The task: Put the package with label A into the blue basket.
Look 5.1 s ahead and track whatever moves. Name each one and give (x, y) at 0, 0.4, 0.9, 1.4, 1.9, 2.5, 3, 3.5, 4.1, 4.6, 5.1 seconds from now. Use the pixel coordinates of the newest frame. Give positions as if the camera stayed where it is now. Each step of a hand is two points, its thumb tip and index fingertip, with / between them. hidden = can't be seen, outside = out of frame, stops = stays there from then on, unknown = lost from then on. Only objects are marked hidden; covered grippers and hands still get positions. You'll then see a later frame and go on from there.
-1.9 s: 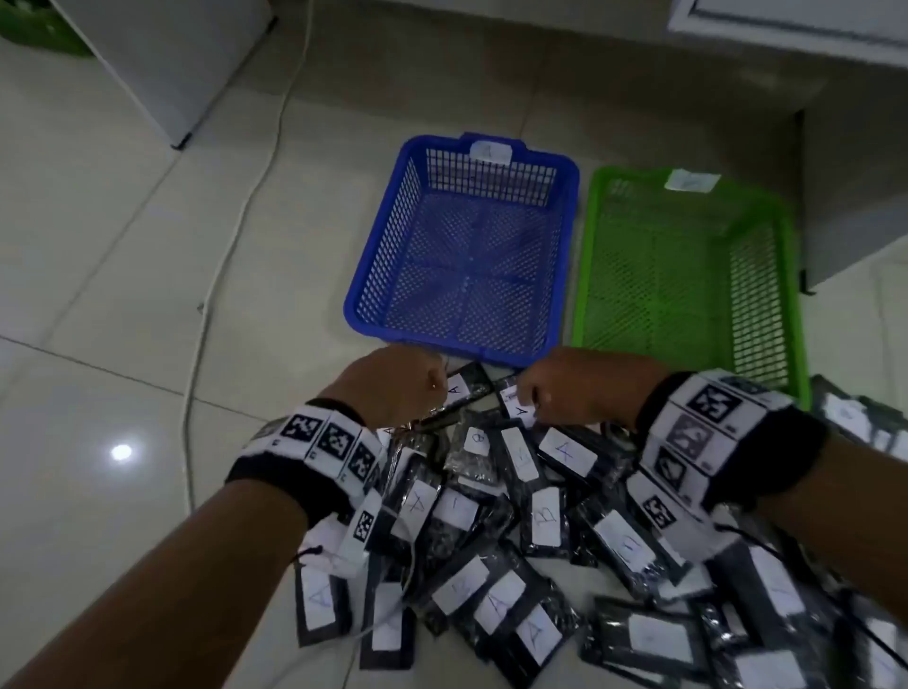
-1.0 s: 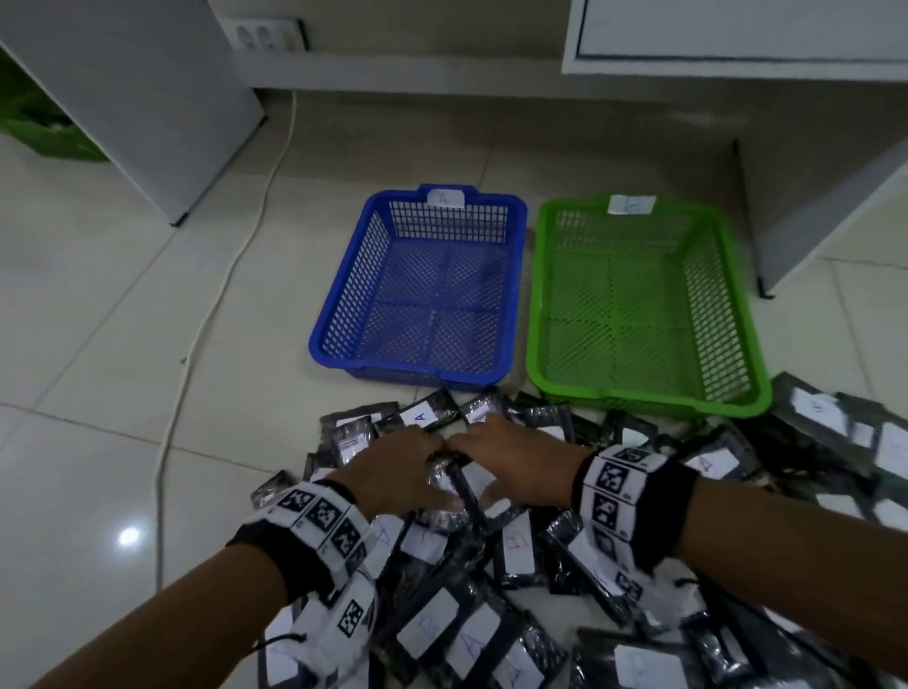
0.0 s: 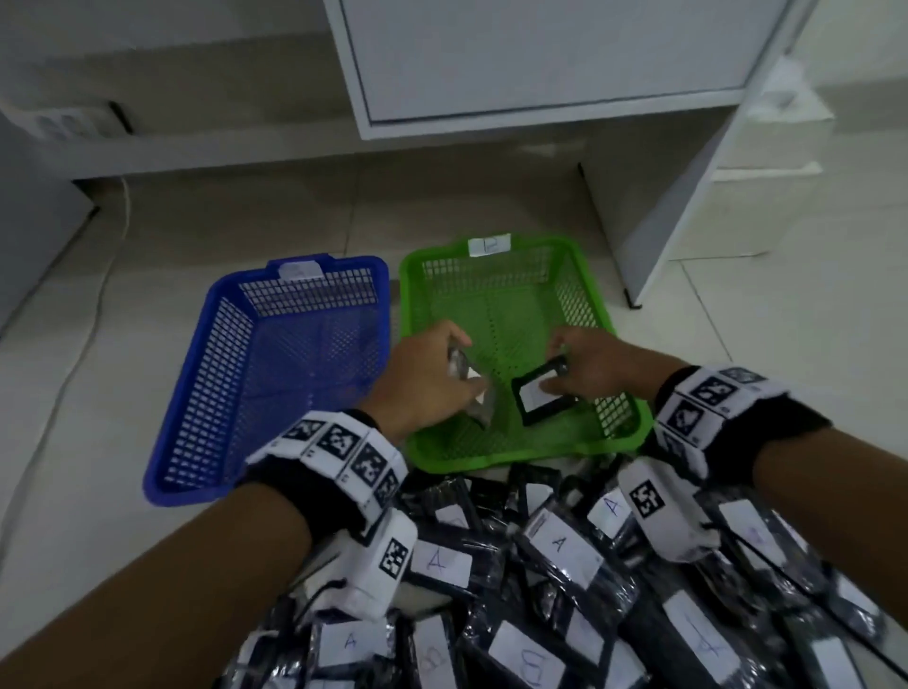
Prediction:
small shiny package labeled B: (472, 384) (458, 428) stops
black package labeled B: (542, 391) (559, 418) stops
black package labeled A: (441, 564) (441, 564) (441, 564) (435, 567) (358, 359) (349, 432) (342, 450) stops
narrow black package labeled A: (283, 543) (283, 543) (283, 543) (283, 543) (283, 543) (283, 543) (283, 543) (262, 562) (208, 387) (263, 395) (263, 395)
black package labeled A: hidden hidden hidden hidden (313, 594) (313, 594) (313, 594) (320, 596) (310, 387) (320, 400) (317, 422)
left hand: (491, 379)/(471, 346) (462, 405)/(471, 372) (429, 514)/(427, 492) (387, 579)/(398, 500) (232, 445)/(236, 424) (234, 445)/(251, 409) (281, 569)/(272, 552) (242, 599)/(246, 555) (158, 385)/(182, 377) (225, 387)/(225, 366) (186, 611)/(199, 579)
right hand: (539, 390)/(550, 364) (555, 403)/(553, 372) (457, 482)/(464, 485) (464, 563)/(466, 542) (370, 341)/(377, 330) (329, 419)/(332, 397) (308, 590)/(315, 572) (330, 605)/(334, 569) (311, 386)/(318, 366) (312, 391)/(324, 378) (222, 558)/(212, 561)

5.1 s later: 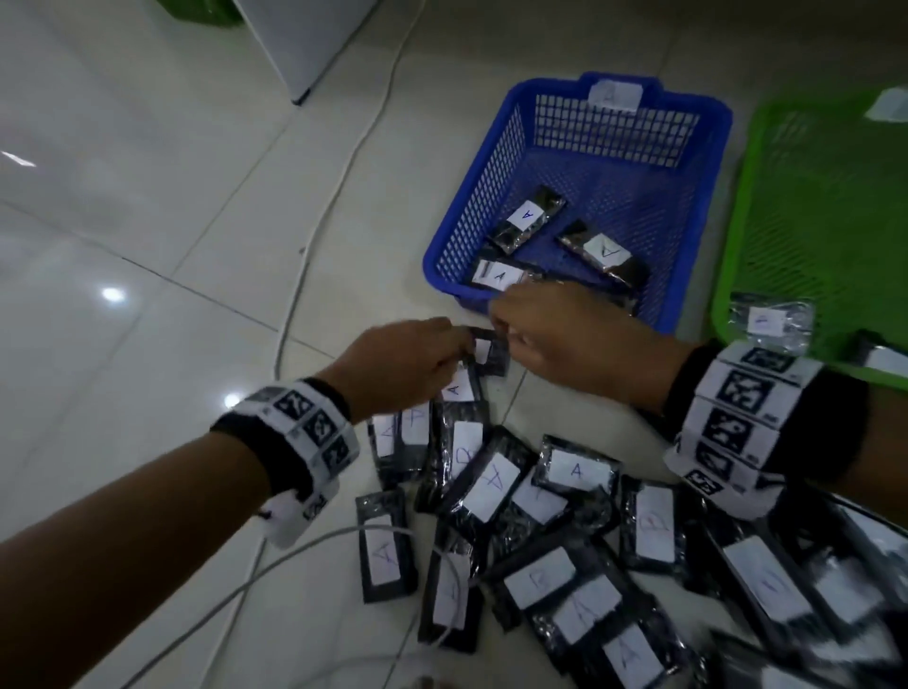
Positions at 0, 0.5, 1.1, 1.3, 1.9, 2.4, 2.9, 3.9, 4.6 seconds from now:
black package labeled A: (457, 384) (448, 389) (311, 374) (307, 385) (490, 232) (506, 260) (506, 260) hidden hidden
black package labeled A: (414, 426) (414, 426) (414, 426) (421, 437) (586, 216) (586, 236) (586, 256) hidden hidden
black package labeled A: (383, 433) (383, 433) (383, 433) (383, 433) (383, 433) (383, 433) (403, 436) (492, 243) (521, 274)
black package labeled A: (485, 351) (485, 351) (485, 351) (485, 351) (485, 351) (485, 351) (417, 361) (592, 237) (643, 297)
left hand: (455, 366)/(464, 347) (448, 378)/(437, 362) (310, 334)/(315, 321) (299, 345)/(305, 332) (475, 181)/(457, 188) (439, 239)/(424, 228) (392, 452)/(374, 424) (459, 215)/(457, 205) (516, 406)/(516, 394)
right hand: (515, 335)/(510, 333) (460, 449)/(471, 423) (441, 390)/(393, 383) (427, 424)/(392, 403) (582, 218)/(622, 221) (532, 247)/(540, 249) (453, 364)/(430, 339) (592, 232)/(601, 231) (548, 450)/(554, 440)

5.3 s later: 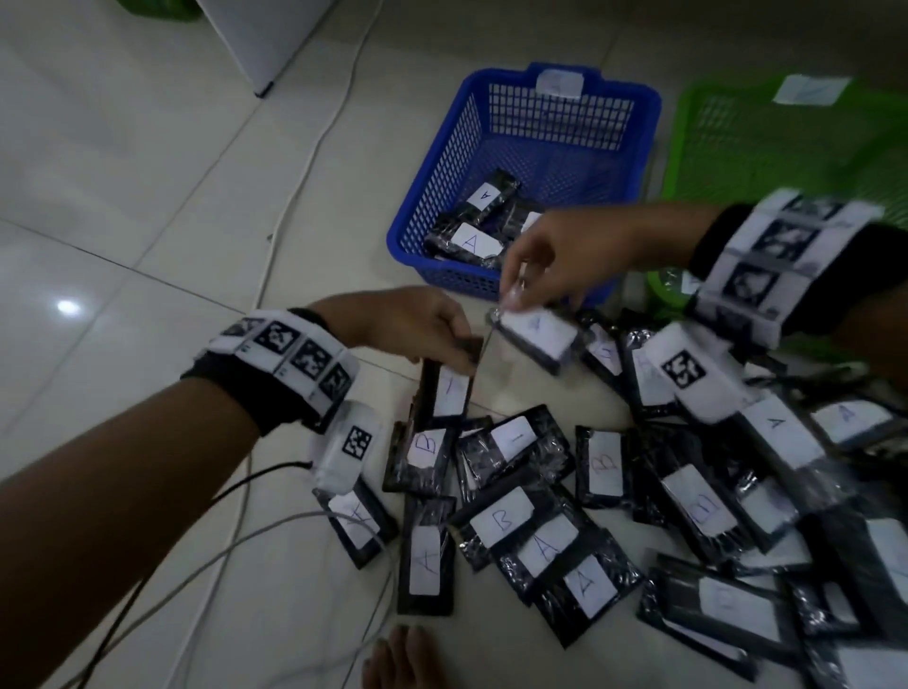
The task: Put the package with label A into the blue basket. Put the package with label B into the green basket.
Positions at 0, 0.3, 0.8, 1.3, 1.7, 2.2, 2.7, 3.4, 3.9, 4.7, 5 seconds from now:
black package labeled A: (451, 388) (481, 227) (495, 225) stops
black package labeled A: (539, 330) (536, 188) (550, 245) (550, 264) stops
black package labeled B: (424, 450) (424, 450) (424, 450) (424, 450) (429, 448) (430, 312) (495, 225) (742, 228) (710, 233) stops
black package labeled A: (512, 438) (512, 438) (512, 438) (512, 438) (512, 438) (542, 276) (537, 204) (528, 208) stops
black package labeled B: hidden hidden hidden hidden hidden hidden hidden hidden hidden (766, 236) (774, 294)
large black package labeled A: (782, 430) (782, 430) (782, 430) (782, 430) (782, 430) (782, 430) (782, 430) (782, 430) (774, 422) outside outside
left hand: (477, 371)/(465, 355) (464, 197)/(459, 185) (476, 194)/(477, 163) (455, 333)/(469, 328) (448, 426)/(450, 405) (427, 280)/(432, 284) (470, 217)/(465, 205) (736, 217)/(756, 197) (702, 355)/(734, 352) (746, 222)/(752, 200) (753, 261)/(775, 251)
right hand: (506, 307)/(505, 302) (549, 163)/(564, 160) (548, 207)/(550, 202) (504, 360)/(499, 364) (512, 445)/(509, 422) (541, 268)/(548, 256) (552, 187)/(557, 195) (893, 292)/(875, 294) (803, 439)/(846, 436) outside outside

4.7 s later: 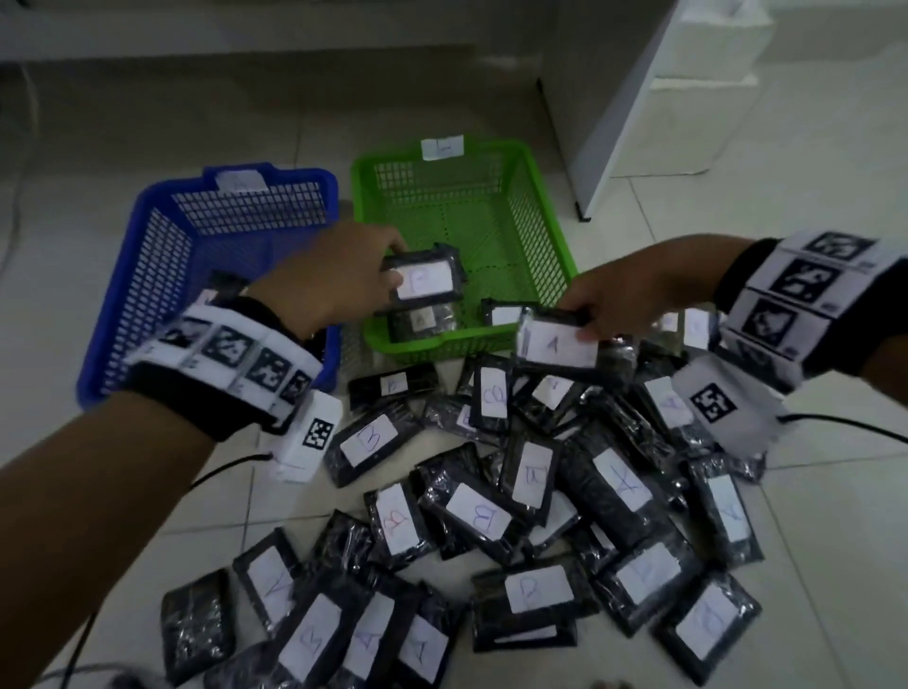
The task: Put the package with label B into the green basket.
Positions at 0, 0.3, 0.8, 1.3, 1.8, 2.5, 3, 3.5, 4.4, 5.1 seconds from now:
black package labeled B: (423, 278) (469, 313) (476, 320) stops
large black package labeled A: (558, 344) (547, 295) (287, 225) (281, 257) stops
large black package labeled B: (369, 440) (369, 440) (369, 440) (369, 440) (369, 440) (340, 438) (356, 255) (427, 246) (483, 269) (483, 269)
narrow black package labeled B: (393, 384) (393, 384) (393, 384) (393, 384) (393, 384) (394, 381) (395, 379) (379, 399) (423, 289) (423, 289)
shiny package labeled B: (461, 418) (461, 418) (461, 418) (461, 418) (461, 418) (461, 418) (461, 418) (461, 418) hidden (452, 433)
black package labeled B: (492, 392) (492, 392) (492, 392) (492, 392) (492, 392) (492, 392) (492, 392) (492, 392) (492, 392) (505, 312)
left hand: (401, 273)/(404, 252) (441, 293)/(458, 278) (140, 292)/(151, 287) (201, 364)/(221, 356) (344, 445)/(347, 412) (329, 420)/(332, 407) (376, 411)/(385, 369) (378, 416)/(370, 393) (459, 367)/(457, 364) (437, 447)/(434, 423)
right hand: (577, 340)/(579, 345) (569, 289)/(556, 273) (284, 218)/(289, 199) (290, 249)/(276, 245) (351, 364)/(341, 371) (356, 436)/(360, 412) (371, 269)/(382, 266) (440, 241)/(445, 234) (516, 281)/(508, 294) (499, 386)/(482, 397)

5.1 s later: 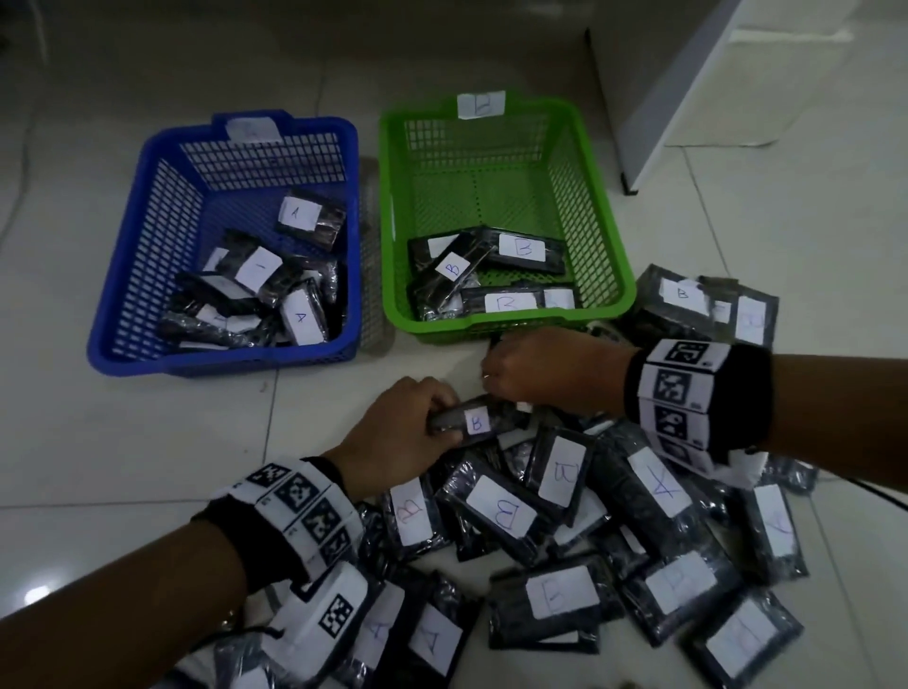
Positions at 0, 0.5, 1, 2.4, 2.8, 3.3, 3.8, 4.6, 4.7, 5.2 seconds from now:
shiny package labeled B: (475, 420) (440, 260) (473, 213) (452, 211) stops
black package labeled B: (544, 289) (562, 219) (521, 259) stops
small black package labeled B: hidden (509, 362) (509, 362) (505, 386) (485, 362) hidden hidden (478, 262) stops
large black package labeled A: (591, 376) (591, 376) (591, 376) (597, 400) (605, 281) (503, 243) (265, 198) (276, 229) stops
left hand: (460, 434)/(458, 408) (418, 271)/(431, 264) (457, 214)/(452, 197) (486, 392)/(503, 374) (499, 363)/(491, 341) (424, 228)/(438, 219) (181, 266)/(181, 248) (452, 359)/(450, 353) (480, 368)/(493, 354) (540, 381)/(593, 372)
right hand: (530, 374)/(510, 384) (549, 216)/(549, 202) (514, 251)/(533, 235) (599, 393)/(565, 367) (581, 271)/(590, 261) (500, 222)/(516, 236) (246, 176)/(272, 182) (394, 205)/(377, 210) (456, 226)/(437, 234) (619, 352)/(654, 337)

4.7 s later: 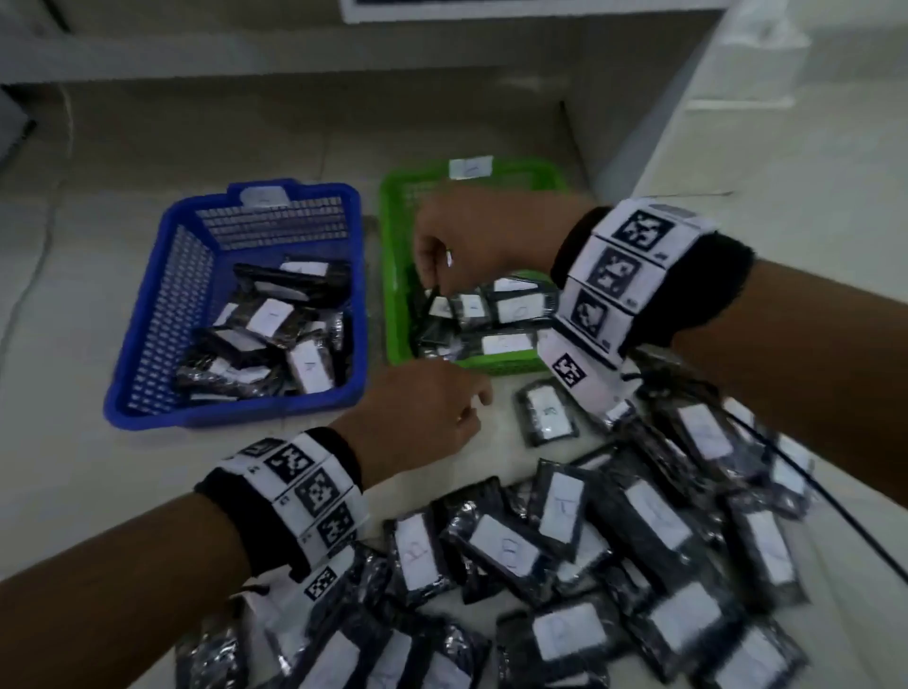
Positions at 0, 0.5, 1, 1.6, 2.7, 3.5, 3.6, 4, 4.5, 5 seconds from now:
small black package labeled B: (548, 412) (550, 430) (550, 391) (466, 238) (489, 238) (489, 238) (489, 238) (489, 238) (489, 238) hidden
black package labeled B: (600, 394) (604, 395) (573, 413) (524, 227) (533, 253) (533, 253) (533, 253) (533, 253) hidden hidden
wide dark package labeled B: (675, 334) (675, 334) (675, 334) hidden (686, 337) (653, 224) (621, 220) (471, 253) (453, 197) (457, 220)
narrow dark package with white label: (702, 343) (702, 343) (702, 343) (702, 343) (702, 343) (664, 337) (679, 307) (569, 237) (517, 220) (547, 248)
left hand: (479, 409)/(490, 395) (536, 419)/(585, 408) (558, 390)/(577, 359) (457, 247)/(460, 231) (653, 388)/(658, 323) (670, 238)/(616, 214) (636, 232)/(592, 218) (495, 291)/(444, 261) (484, 224)/(450, 216) (563, 259)/(559, 257)
right hand: (451, 281)/(435, 289) (608, 388)/(639, 373) (587, 459)/(590, 422) (526, 227)/(562, 227) (734, 342)/(726, 342) (669, 347)/(685, 351) (678, 312)/(692, 316) (578, 243)/(581, 229) (515, 226)/(536, 233) (577, 262)/(568, 255)

